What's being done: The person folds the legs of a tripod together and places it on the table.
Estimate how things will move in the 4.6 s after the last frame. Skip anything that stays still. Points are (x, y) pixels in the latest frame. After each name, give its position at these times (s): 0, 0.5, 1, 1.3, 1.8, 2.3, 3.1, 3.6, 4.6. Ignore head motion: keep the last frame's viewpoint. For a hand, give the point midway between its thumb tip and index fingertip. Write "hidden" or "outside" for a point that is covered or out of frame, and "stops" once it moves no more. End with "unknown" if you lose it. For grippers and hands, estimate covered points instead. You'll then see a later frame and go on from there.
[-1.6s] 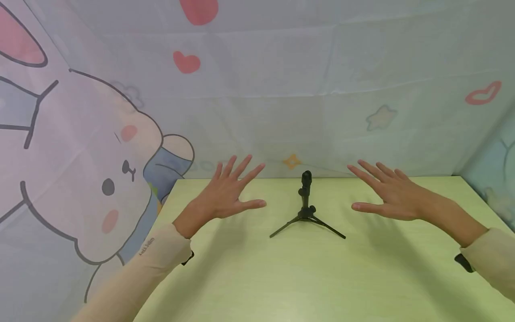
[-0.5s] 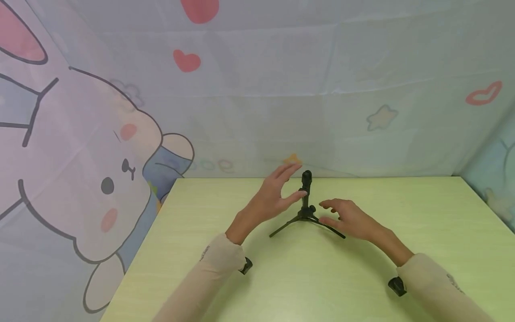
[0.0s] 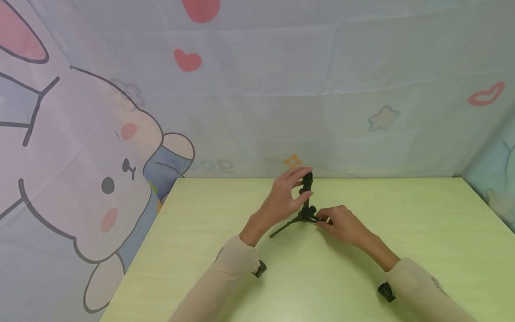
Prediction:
right hand: (311, 219) (309, 217) (312, 218) (312, 218) (312, 218) (311, 216) (310, 208) stops

